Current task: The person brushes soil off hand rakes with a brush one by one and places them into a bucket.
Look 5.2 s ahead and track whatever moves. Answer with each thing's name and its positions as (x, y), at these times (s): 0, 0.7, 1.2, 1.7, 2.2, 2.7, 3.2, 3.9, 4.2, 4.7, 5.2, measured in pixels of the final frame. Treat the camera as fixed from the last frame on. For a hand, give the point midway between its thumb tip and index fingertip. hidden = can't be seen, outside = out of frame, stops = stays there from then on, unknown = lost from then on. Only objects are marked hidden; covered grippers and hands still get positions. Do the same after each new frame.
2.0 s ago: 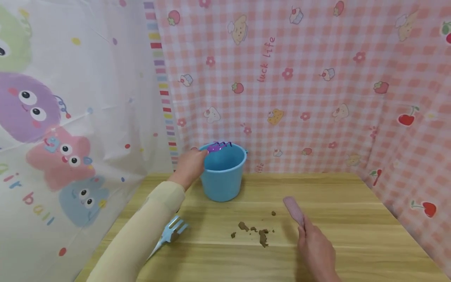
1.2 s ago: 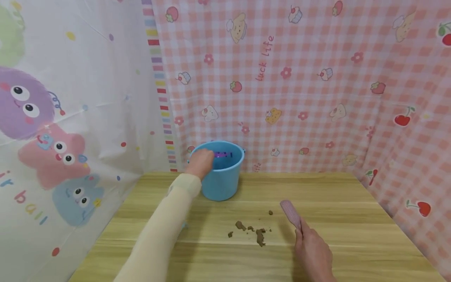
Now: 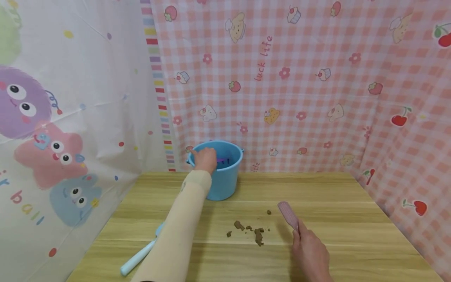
light blue hand rake: (151, 244) (151, 244) (151, 244) (151, 244) (151, 244) (151, 244) (166, 237) (165, 237) (168, 237) (173, 228) (191, 219)
left hand: (212, 155) (208, 156) (210, 159) (211, 163) (197, 189) (176, 216) (157, 238) (152, 249) (152, 247) (162, 235) (181, 224)

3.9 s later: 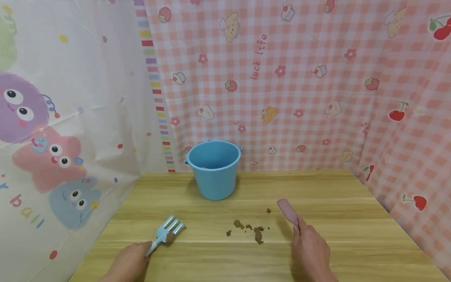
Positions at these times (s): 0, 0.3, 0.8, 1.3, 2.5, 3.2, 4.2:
light blue hand rake: (161, 236) (163, 236) (166, 227) (183, 217) (224, 214) (226, 217) (225, 220)
pink cleaning brush: (290, 215) (290, 215) (287, 215) (284, 213) (259, 213) (256, 218) (258, 217)
left hand: (152, 250) (152, 247) (161, 235) (180, 224) (220, 222) (222, 229) (221, 231)
right hand: (293, 217) (292, 218) (290, 218) (287, 217) (262, 215) (260, 218) (261, 219)

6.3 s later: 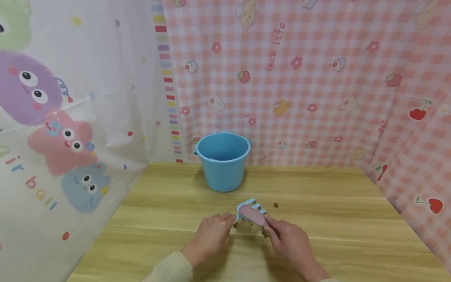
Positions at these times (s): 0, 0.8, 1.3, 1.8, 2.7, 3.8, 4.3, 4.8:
pink cleaning brush: (256, 217) (261, 213) (261, 212) (257, 214) (261, 211) (257, 212) (263, 211) (265, 210)

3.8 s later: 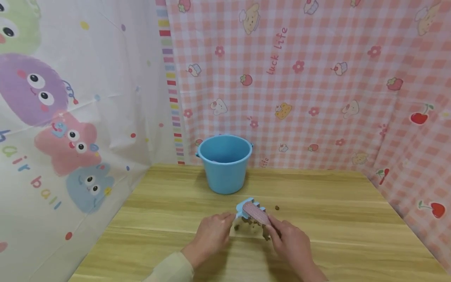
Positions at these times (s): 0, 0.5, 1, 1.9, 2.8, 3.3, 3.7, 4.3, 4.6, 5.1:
pink cleaning brush: (259, 215) (265, 213) (267, 212) (269, 211) (267, 210) (273, 210) (279, 209) (270, 210) (272, 210) (274, 210)
right hand: (267, 216) (269, 216) (270, 215) (272, 213) (272, 213) (276, 213) (279, 211) (274, 212) (276, 211) (278, 211)

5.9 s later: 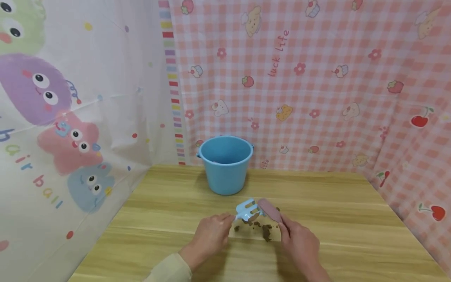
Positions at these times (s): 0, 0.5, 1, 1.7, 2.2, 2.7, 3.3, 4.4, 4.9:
pink cleaning brush: (273, 212) (269, 212) (266, 214) (272, 211) (274, 208) (279, 212) (280, 214) (260, 216) (271, 212)
right hand: (276, 215) (274, 216) (272, 217) (276, 214) (278, 212) (281, 215) (283, 217) (266, 219) (273, 217)

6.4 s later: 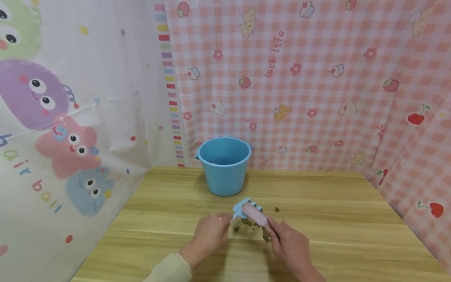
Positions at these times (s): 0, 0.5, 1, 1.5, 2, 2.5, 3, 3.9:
pink cleaning brush: (258, 217) (260, 216) (261, 214) (262, 214) (263, 213) (265, 213) (276, 211) (270, 210)
right hand: (264, 219) (266, 218) (266, 217) (267, 217) (268, 216) (270, 216) (278, 214) (273, 213)

